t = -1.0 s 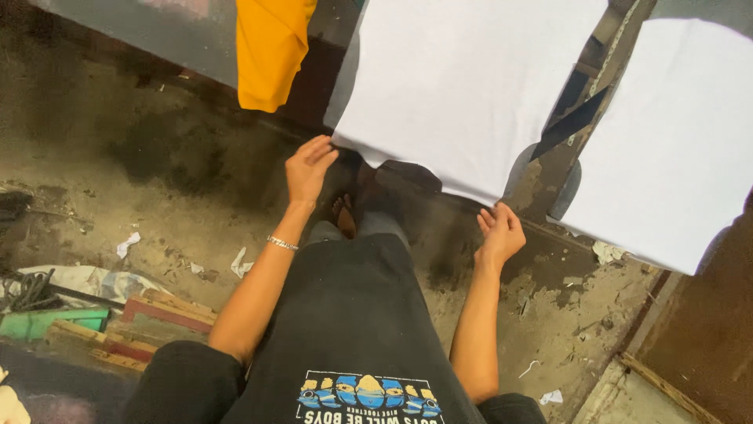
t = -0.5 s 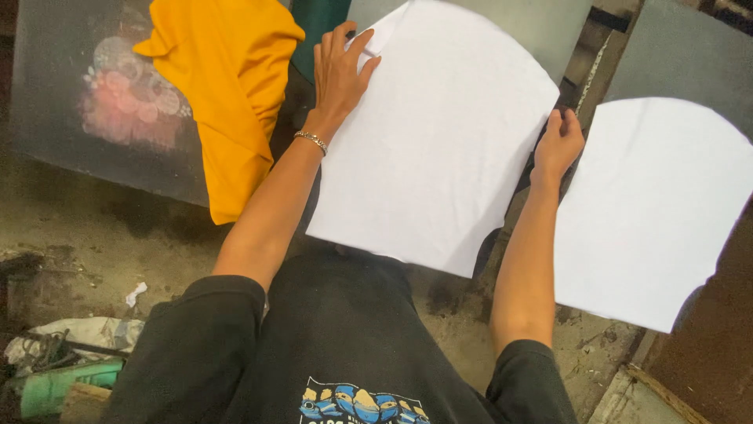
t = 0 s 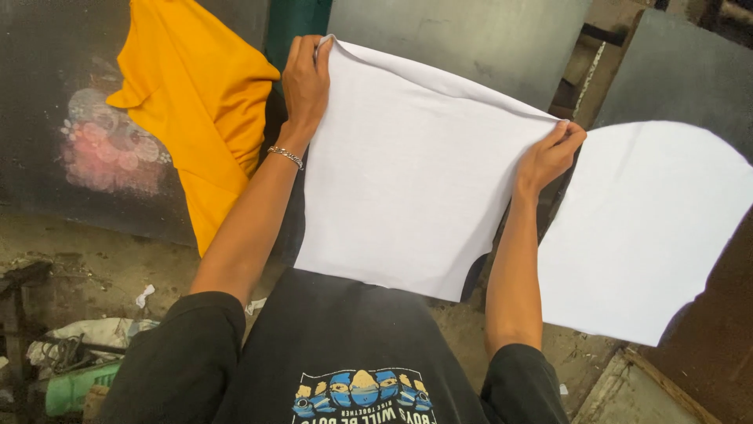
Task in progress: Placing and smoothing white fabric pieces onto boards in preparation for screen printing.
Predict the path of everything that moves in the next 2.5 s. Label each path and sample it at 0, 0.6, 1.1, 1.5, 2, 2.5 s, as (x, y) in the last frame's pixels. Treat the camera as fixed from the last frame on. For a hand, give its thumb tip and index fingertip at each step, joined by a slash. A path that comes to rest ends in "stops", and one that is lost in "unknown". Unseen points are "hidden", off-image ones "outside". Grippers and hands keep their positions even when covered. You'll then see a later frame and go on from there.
orange fabric piece: (202, 104) (202, 104) (202, 104) (202, 104) (252, 78) (261, 122)
left hand: (325, 44)/(324, 45) (405, 115)/(404, 102) (350, 77)/(335, 58) (315, 178)/(303, 181) (202, 138)/(186, 133) (78, 155)/(80, 171)
right hand: (567, 126)/(561, 131) (465, 128)/(472, 115) (516, 130)/(541, 115) (488, 198)/(515, 193) (298, 148)/(293, 134) (83, 157)/(87, 164)

